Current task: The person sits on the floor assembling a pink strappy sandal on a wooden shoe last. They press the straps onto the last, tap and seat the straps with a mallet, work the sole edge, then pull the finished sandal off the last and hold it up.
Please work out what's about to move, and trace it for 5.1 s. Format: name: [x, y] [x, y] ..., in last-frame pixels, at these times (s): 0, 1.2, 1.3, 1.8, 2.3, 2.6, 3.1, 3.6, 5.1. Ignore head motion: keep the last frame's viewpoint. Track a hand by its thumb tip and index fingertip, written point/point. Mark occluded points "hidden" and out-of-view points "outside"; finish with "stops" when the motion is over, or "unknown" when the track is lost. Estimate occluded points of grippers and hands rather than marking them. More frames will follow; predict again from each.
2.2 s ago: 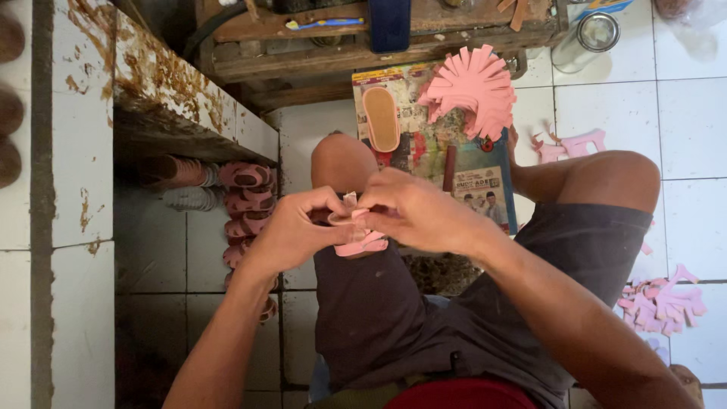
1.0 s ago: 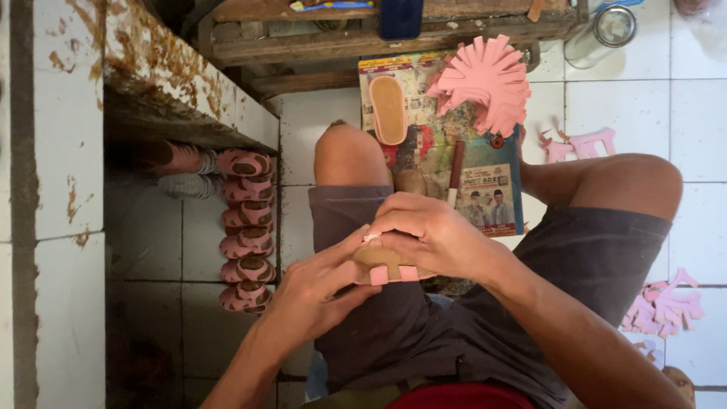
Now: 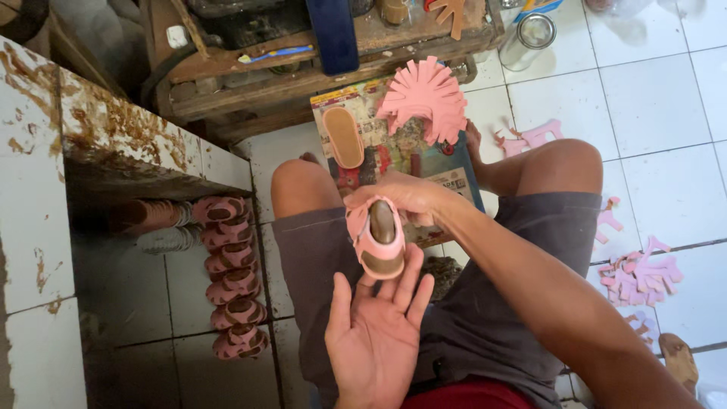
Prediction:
pink strappy sandal on a wooden last: [378, 236] [347, 254] [347, 254] [343, 261] [349, 227] [376, 208] [359, 216] [335, 211] [323, 273]
left hand: [334, 273]/[386, 248] [346, 279]/[333, 266] [344, 282]/[332, 269] [347, 281]/[329, 275] [345, 267]/[319, 257] [375, 262]/[301, 217] [359, 248]/[336, 205] [323, 218]/[310, 181] [245, 262]/[295, 211]
right hand: [353, 200]/[355, 213] [338, 238]/[328, 229] [334, 241]/[326, 232] [354, 271]/[330, 255] [405, 188]/[404, 149] [397, 234]/[372, 201] [376, 244]/[369, 202] [349, 199]/[335, 166] [381, 305]/[369, 294]

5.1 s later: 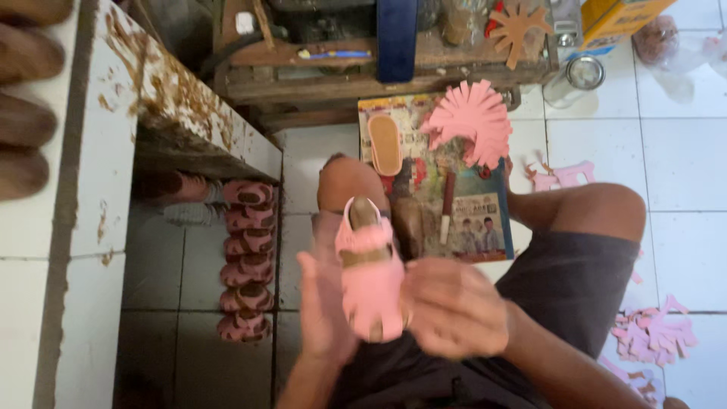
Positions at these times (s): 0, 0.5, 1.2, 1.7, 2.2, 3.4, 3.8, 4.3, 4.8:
pink strappy sandal on a wooden last: [370, 270] [365, 249] [403, 274] [413, 257] [419, 260] [349, 218] [353, 219] [357, 220] [362, 222]
maroon tube-shaped mallet: [448, 204] [447, 200] [478, 269] [484, 238] [515, 213] [364, 246] [386, 239] [398, 246] [368, 210]
left hand: [300, 247]/[348, 206] [321, 231]/[368, 201] [365, 238]/[415, 236] [372, 236]/[381, 220] [379, 264]/[396, 240] [340, 192]/[347, 178] [345, 194]/[349, 177] [351, 194]/[354, 178] [351, 197]/[356, 177]
right hand: [420, 311]/[416, 298] [438, 222]/[458, 198] [446, 257]/[442, 245] [476, 253]/[452, 232] [494, 220]/[465, 209] [387, 253]/[376, 226] [401, 248]/[391, 224] [410, 254]/[402, 228] [392, 232]/[387, 206]

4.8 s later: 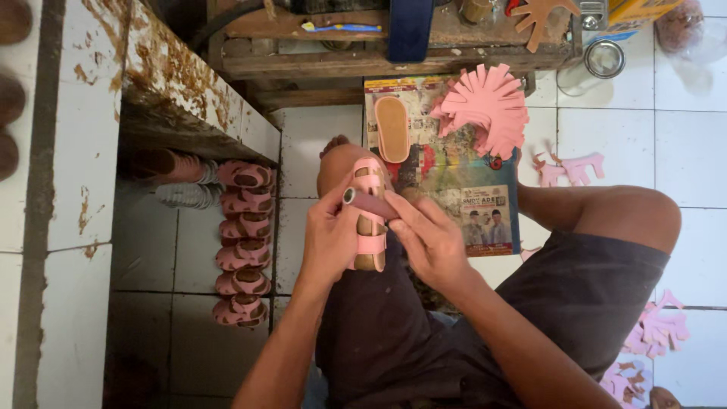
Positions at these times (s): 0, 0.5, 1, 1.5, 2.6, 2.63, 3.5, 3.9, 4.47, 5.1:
pink strappy sandal on a wooden last: [369, 216] [361, 214] [362, 218] [362, 234] [364, 235] [364, 236] [375, 210] [377, 214] [369, 223] [377, 229]
maroon tube-shaped mallet: [379, 207] [394, 228] [429, 214] [390, 209] [406, 218] [397, 222] [397, 221] [386, 233] [418, 208] [415, 234]
left hand: [359, 189]/[364, 167] [348, 186]/[365, 176] [357, 205]/[346, 161] [386, 253]/[388, 194] [376, 252]/[389, 197] [378, 252]/[390, 197] [392, 239]/[396, 178] [392, 251]/[396, 194] [389, 243]/[390, 185] [390, 247]/[399, 192]
right hand: [402, 228]/[398, 200] [403, 235]/[399, 209] [443, 233]/[436, 210] [411, 228]/[407, 198] [418, 228]/[412, 202] [413, 229]/[408, 204] [420, 228]/[416, 203] [420, 235]/[417, 210] [420, 223]/[416, 196] [426, 242]/[421, 214]

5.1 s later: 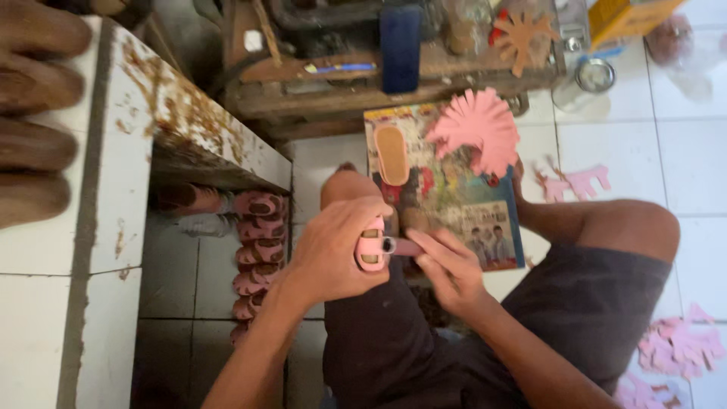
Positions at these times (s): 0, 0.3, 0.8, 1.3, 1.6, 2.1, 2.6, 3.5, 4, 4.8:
pink strappy sandal on a wooden last: [370, 243] [374, 239] [451, 270] [373, 249] [376, 253] [385, 246] [355, 233] [357, 234] stops
maroon tube-shaped mallet: [409, 248] [397, 240] [432, 181] [408, 273] [432, 262] [413, 301] [438, 237] [411, 250] [378, 266] [365, 255]
left hand: [384, 260]/[387, 209] [389, 248]/[391, 203] [465, 256]/[446, 228] [361, 222]/[365, 212] [365, 220]/[376, 217] [375, 215]/[390, 213] [341, 212]/[327, 191] [355, 210]/[333, 185] [346, 208]/[336, 189] [351, 211]/[342, 188]
right hand: [419, 255]/[412, 229] [415, 249]/[411, 226] [411, 232]/[413, 202] [421, 283]/[418, 255] [448, 275]/[440, 250] [436, 295]/[434, 273] [450, 253]/[444, 229] [420, 258]/[412, 237] [400, 268]/[393, 247] [401, 262]/[391, 240]

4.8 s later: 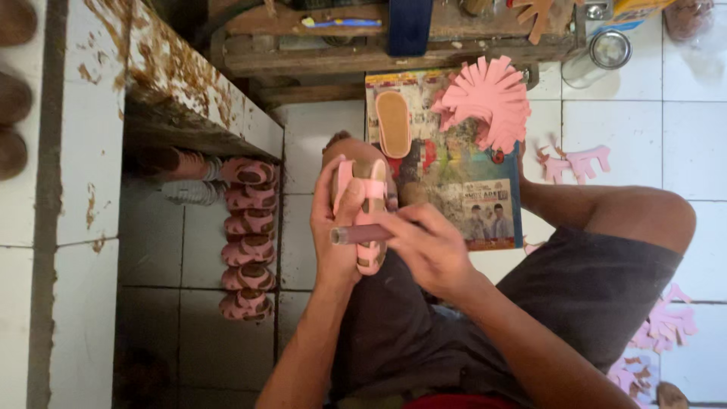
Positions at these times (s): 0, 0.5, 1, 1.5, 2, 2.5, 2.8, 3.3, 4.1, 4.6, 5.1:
pink strappy sandal on a wooden last: [362, 214] [366, 220] [368, 220] [369, 219] [368, 221] [368, 221] [368, 224] [364, 223] [411, 260] [324, 243] [245, 225]
maroon tube-shaped mallet: [366, 233] [406, 226] [421, 219] [391, 218] [395, 197] [412, 197] [394, 194] [415, 203] [497, 284] [370, 300] [429, 181]
left hand: [353, 185]/[343, 159] [363, 191]/[350, 163] [369, 192]/[356, 164] [367, 183]/[352, 159] [365, 191]/[352, 162] [367, 198]/[356, 169] [368, 191]/[355, 165] [360, 196]/[351, 167] [310, 222]/[358, 196] [324, 272]/[288, 219] [233, 240]/[234, 227]
right hand: [404, 241]/[395, 217] [421, 229]/[413, 208] [430, 229]/[422, 203] [415, 238]/[410, 213] [413, 213]/[408, 190] [425, 202]/[418, 179] [416, 212]/[413, 189] [417, 218]/[414, 195] [451, 283]/[457, 238] [416, 255]/[426, 215] [454, 195]/[463, 182]

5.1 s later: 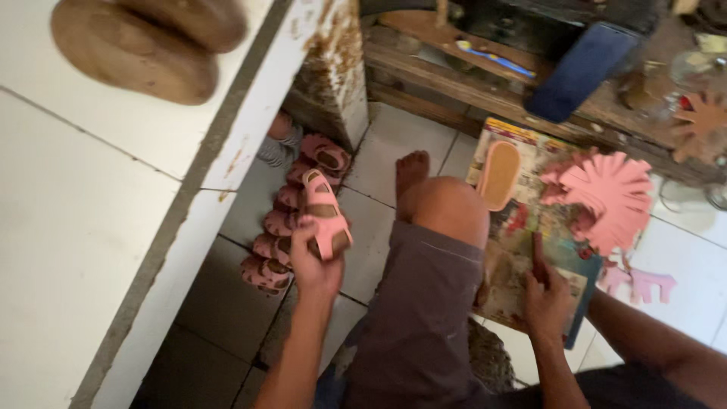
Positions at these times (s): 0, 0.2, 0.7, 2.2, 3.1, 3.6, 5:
pink strappy sandal on a wooden last: [325, 214] [312, 200] [306, 172] hidden hidden hidden hidden
maroon tube-shaped mallet: [538, 259] [521, 253] [516, 238] [594, 222] [594, 222] [594, 222] hidden
tan insole with pink rim: [499, 175] [499, 175] [499, 175] [517, 175] [719, 38] outside outside
tan insole with pink rim: hidden outside outside outside outside outside [520, 272]
bare wooden shoe last: hidden hidden hidden [453, 251] [453, 251] [453, 251] [519, 285]
left hand: [310, 224]/[313, 211] [304, 191]/[299, 189] [287, 167]/[287, 163] [503, 175]/[521, 132] outside outside [570, 361]/[525, 270]
right hand: [527, 269]/[540, 259] [522, 267]/[540, 258] [524, 267]/[539, 258] [536, 229]/[554, 219] [648, 87]/[633, 94] outside [548, 359]/[591, 330]

